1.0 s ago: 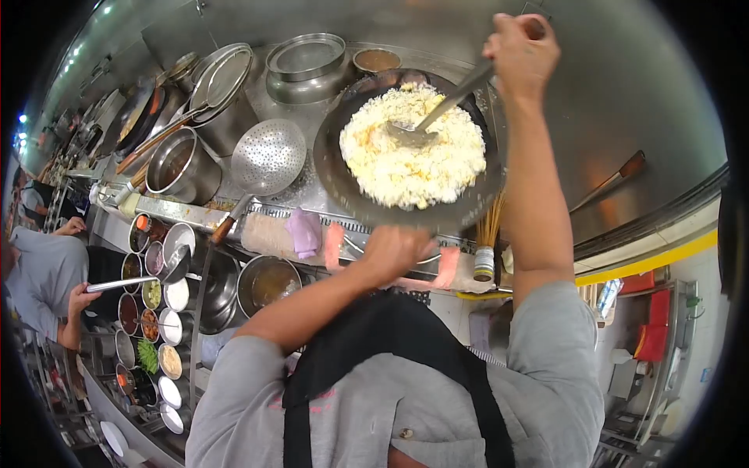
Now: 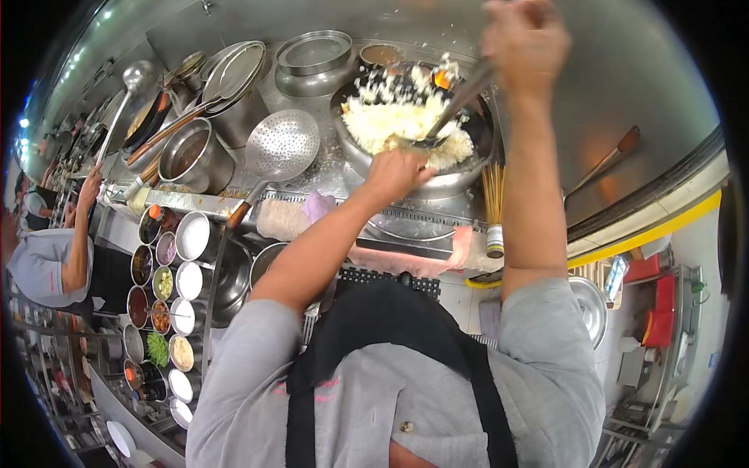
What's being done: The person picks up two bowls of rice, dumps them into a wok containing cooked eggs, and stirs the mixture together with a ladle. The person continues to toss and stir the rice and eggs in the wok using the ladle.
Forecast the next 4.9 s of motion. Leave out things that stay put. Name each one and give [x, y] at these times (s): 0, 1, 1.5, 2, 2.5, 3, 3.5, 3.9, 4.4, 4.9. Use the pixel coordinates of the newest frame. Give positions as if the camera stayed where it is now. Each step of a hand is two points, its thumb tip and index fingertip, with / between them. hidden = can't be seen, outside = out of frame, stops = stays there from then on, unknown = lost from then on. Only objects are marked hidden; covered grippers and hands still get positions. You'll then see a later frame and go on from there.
black wok: [412, 117] [412, 140] [408, 126] [416, 111] stops
long metal ladle with wooden grip: [459, 99] [473, 86] [482, 91] [491, 52] [466, 71] [464, 79] [466, 73] [475, 81] [471, 95] [430, 68]
rice and egg mixture: [406, 122] [419, 113] [409, 117] [415, 110] [427, 95] [423, 97] [419, 94] [423, 98] [414, 89] [423, 90]
left hand: [433, 171]/[415, 173] [427, 233]/[410, 231] [429, 199]/[409, 199] [433, 166]/[419, 167] stops
right hand: [492, 2]/[507, 20] [504, 17]/[519, 32] [515, 5]/[534, 22] outside [487, 24]/[498, 33] [488, 29]/[498, 38] [483, 22]/[495, 32] [505, 32]/[516, 41] [503, 37]/[514, 49] [431, 17]/[441, 22]

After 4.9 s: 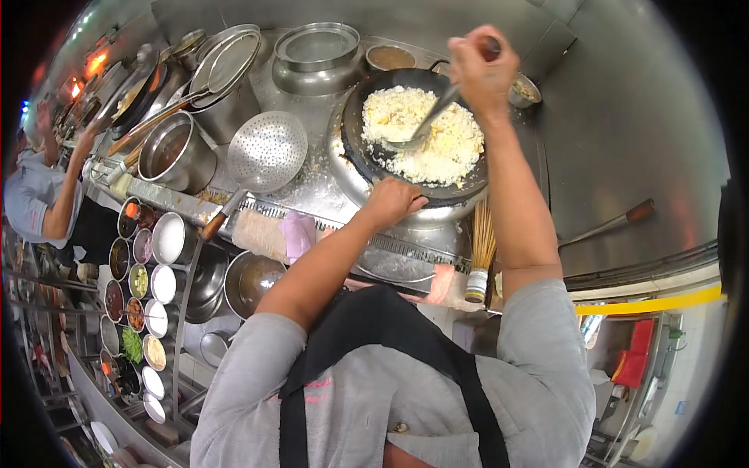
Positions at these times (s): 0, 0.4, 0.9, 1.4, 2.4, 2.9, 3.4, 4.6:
black wok: [419, 136] [422, 134] [427, 133] [427, 131] [429, 135] [415, 169] [407, 174] [407, 170]
long metal ladle with wooden grip: [438, 108] [479, 113] [475, 76] [458, 76] [486, 106] [487, 133] [515, 166] [504, 172]
rice and egg mixture: [424, 135] [423, 133] [432, 131] [434, 130] [438, 139] [421, 157] [418, 154] [412, 154]
left hand: [425, 204]/[411, 203] [426, 201]/[410, 200] [427, 200]/[412, 199] [425, 199]/[410, 199] [426, 203]/[414, 202] [420, 272]/[403, 266] [418, 257]/[398, 250] [411, 256]/[392, 251]
right hand: [453, 40]/[464, 51] [529, 51]/[540, 64] [520, 12]/[529, 22] [468, 1]/[476, 5] [513, 53]/[521, 64] [547, 59]/[559, 79] [595, 67]/[608, 105] [559, 82]/[572, 111]

